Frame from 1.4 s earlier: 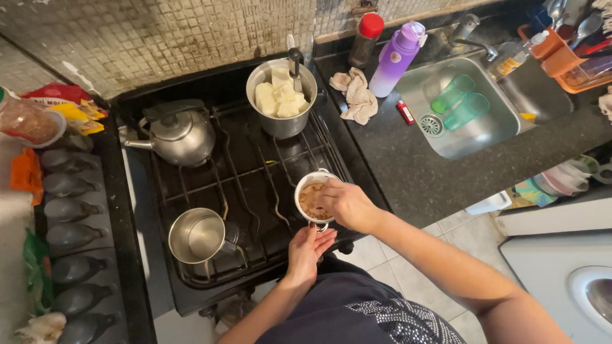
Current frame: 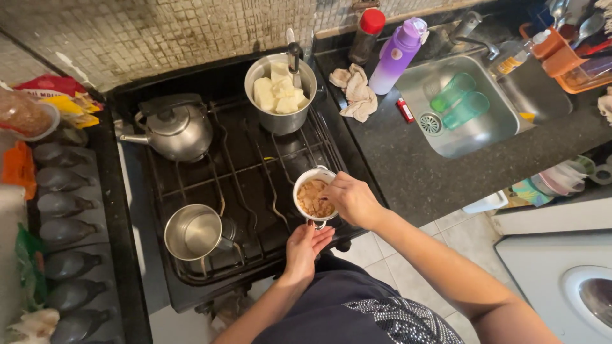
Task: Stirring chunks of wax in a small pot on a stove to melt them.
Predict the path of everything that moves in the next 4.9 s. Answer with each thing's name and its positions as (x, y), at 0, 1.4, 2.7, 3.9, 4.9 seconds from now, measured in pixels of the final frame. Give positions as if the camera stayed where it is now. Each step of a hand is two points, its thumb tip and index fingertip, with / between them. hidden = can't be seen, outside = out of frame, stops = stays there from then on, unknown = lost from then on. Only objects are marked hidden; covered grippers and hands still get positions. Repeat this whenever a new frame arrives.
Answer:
small stirring spoon: (320, 199) (333, 195) (312, 202) (325, 191) (328, 194)
right hand: (332, 201)/(326, 195) (346, 199)/(337, 196) (324, 209)/(317, 204) (337, 195)/(331, 191) (337, 198)/(333, 195)

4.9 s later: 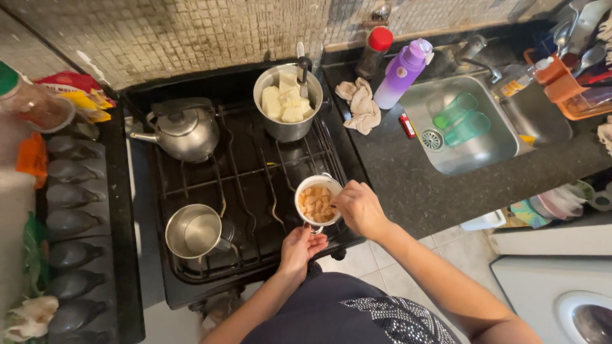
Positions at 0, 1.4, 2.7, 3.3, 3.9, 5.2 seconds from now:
small stirring spoon: (330, 203) (313, 198) (323, 189) (331, 198) (323, 196) (318, 208)
right hand: (338, 207)/(335, 204) (320, 203)/(316, 197) (333, 185)/(327, 181) (344, 202)/(337, 198) (333, 196)/(327, 191) (326, 214)/(321, 210)

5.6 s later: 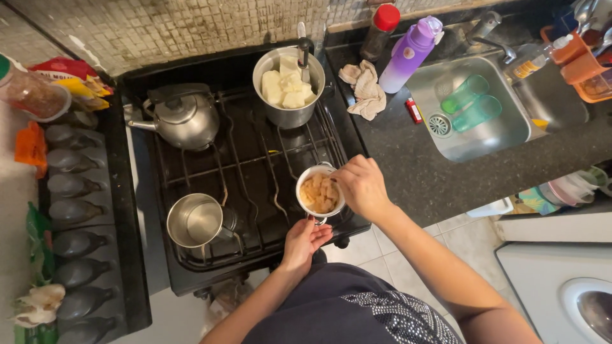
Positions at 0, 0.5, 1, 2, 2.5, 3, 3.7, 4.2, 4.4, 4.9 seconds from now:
small white pot with wax chunks: (320, 191) (320, 191) (319, 191) (332, 185) (319, 189) stops
small stirring spoon: (329, 181) (328, 194) (330, 194) (333, 187) (321, 186) (330, 195) (319, 169) (314, 179) (313, 190) (305, 198)
left hand: (310, 218)/(318, 221) (310, 218)/(317, 222) (309, 218)/(316, 222) (322, 210)/(328, 217) (308, 215)/(316, 220) stops
right hand: (340, 184)/(333, 177) (335, 199)/(331, 192) (338, 196)/(335, 191) (343, 187)/(339, 182) (335, 190)/(327, 183) (337, 198)/(335, 195) (336, 163)/(333, 163) (325, 175)/(322, 173) (323, 190)/(320, 187) (315, 203)/(310, 200)

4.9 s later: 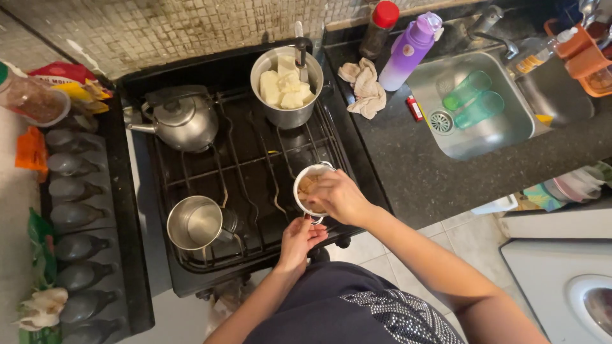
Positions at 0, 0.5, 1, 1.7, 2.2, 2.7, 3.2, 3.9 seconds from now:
small stirring spoon: (305, 198) (325, 188) (322, 183) (323, 184) (327, 181) (319, 190) (322, 190) (307, 188)
right hand: (315, 203)/(309, 200) (332, 191)/(326, 183) (331, 187)/(326, 182) (333, 188)/(326, 181) (336, 182)/(331, 177) (329, 196)/(324, 192) (331, 190)/(324, 186) (318, 191)/(312, 184)

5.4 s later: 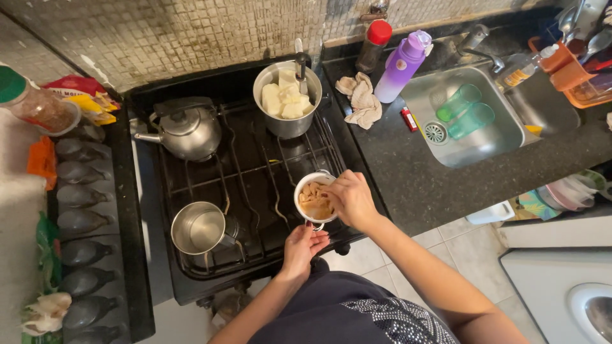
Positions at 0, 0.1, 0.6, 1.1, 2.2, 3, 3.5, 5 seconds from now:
right hand: (331, 198)/(326, 191) (332, 194)/(328, 190) (338, 189)/(333, 186) (337, 189)/(334, 186) (331, 184)/(329, 180) (339, 190)/(334, 185) (339, 202)/(334, 198) (332, 187)/(328, 183)

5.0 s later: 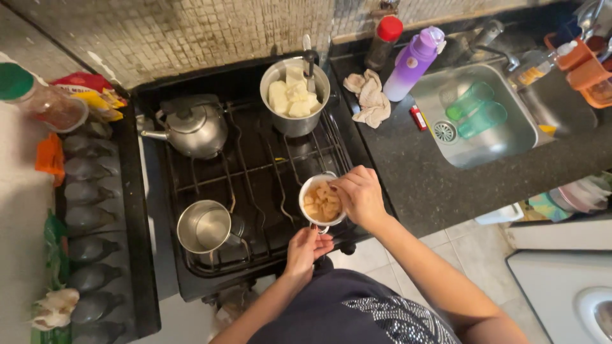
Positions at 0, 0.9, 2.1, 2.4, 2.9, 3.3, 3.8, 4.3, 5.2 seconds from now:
left hand: (314, 226)/(320, 231) (313, 227)/(319, 232) (315, 219)/(320, 221) (314, 218)/(319, 219) (313, 219)/(319, 220) (312, 216)/(319, 219) (313, 221)/(319, 224) (307, 223)/(311, 227) (306, 224)/(311, 229)
right hand: (337, 188)/(333, 184) (344, 188)/(340, 184) (338, 199)/(341, 197) (342, 209)/(344, 206) (331, 212)/(332, 209) (339, 191)/(337, 184) (323, 205)/(326, 204) (335, 208)/(331, 204) (327, 198)/(327, 194)

